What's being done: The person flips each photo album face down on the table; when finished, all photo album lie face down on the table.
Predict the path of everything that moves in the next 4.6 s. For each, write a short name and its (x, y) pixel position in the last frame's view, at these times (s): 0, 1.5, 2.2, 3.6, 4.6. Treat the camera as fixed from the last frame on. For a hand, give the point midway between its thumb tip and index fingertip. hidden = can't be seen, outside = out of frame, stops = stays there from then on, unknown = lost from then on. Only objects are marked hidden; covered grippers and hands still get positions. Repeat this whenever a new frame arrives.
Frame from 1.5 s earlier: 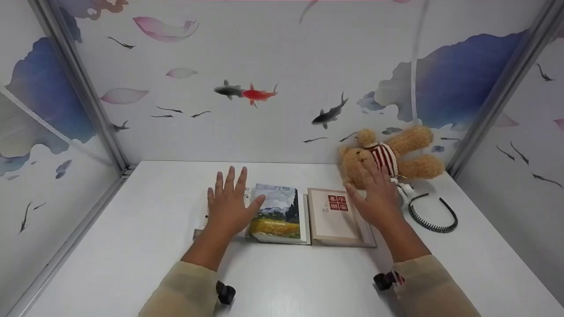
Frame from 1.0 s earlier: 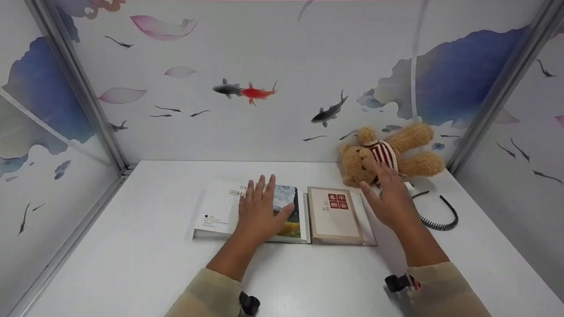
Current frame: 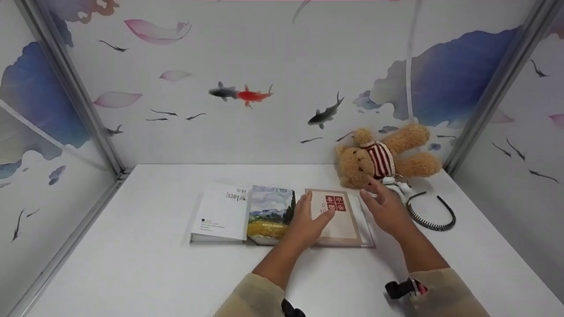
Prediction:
beige photo album with red characters: (337, 217) (339, 210) (336, 209) (340, 206) (337, 214)
left hand: (324, 199) (331, 201) (337, 193) (337, 192) (344, 223)
right hand: (367, 183) (342, 200) (340, 191) (351, 188) (358, 204)

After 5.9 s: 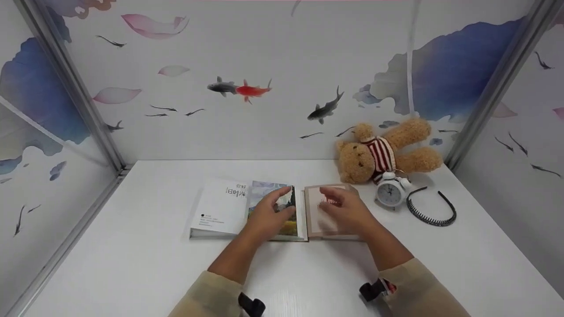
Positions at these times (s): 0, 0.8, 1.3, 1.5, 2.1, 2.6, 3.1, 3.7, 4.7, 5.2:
photo album with landscape painting cover: (274, 210) (274, 210) (274, 210) (273, 211) (272, 206) (275, 204) (277, 202) (286, 202) (281, 203) (278, 207)
left hand: (298, 197) (253, 193) (260, 202) (259, 203) (260, 194) (266, 190) (278, 192) (279, 203) (283, 212) (282, 217)
right hand: (324, 197) (298, 195) (294, 202) (292, 203) (287, 202) (281, 197) (285, 186) (294, 186) (298, 194) (298, 201)

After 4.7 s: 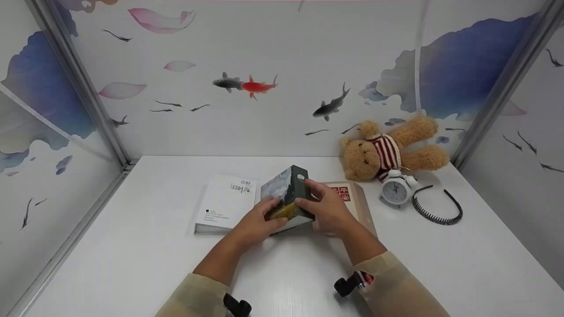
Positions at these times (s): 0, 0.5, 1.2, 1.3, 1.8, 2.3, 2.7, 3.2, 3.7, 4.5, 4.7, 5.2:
white photo album: (225, 204) (225, 204) (225, 204) (225, 204) (225, 204) (225, 204) (225, 204) (226, 202) (224, 203) (222, 196) (223, 195) (235, 196)
left hand: (288, 208) (287, 213) (286, 215) (285, 213) (266, 194) (230, 190) (206, 194) (210, 202) (207, 199) (214, 185) (219, 184) (231, 186)
right hand: (303, 191) (303, 198) (301, 201) (301, 200) (286, 190) (257, 191) (244, 192) (243, 196) (231, 204) (231, 193) (234, 186) (248, 180)

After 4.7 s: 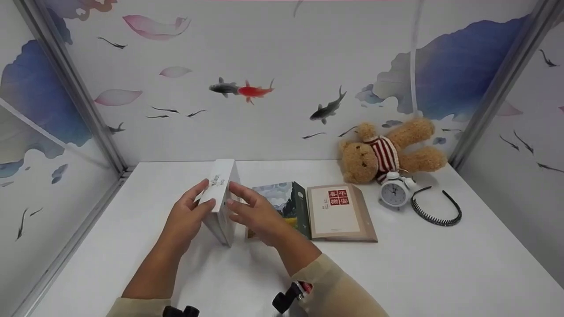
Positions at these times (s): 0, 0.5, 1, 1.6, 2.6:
white photo album: (221, 202) (233, 202) (236, 201) (228, 207) (221, 210)
left hand: (217, 190) (229, 192) (225, 206) (223, 209) (216, 213)
right hand: (232, 192) (246, 186) (249, 188) (240, 196) (240, 211)

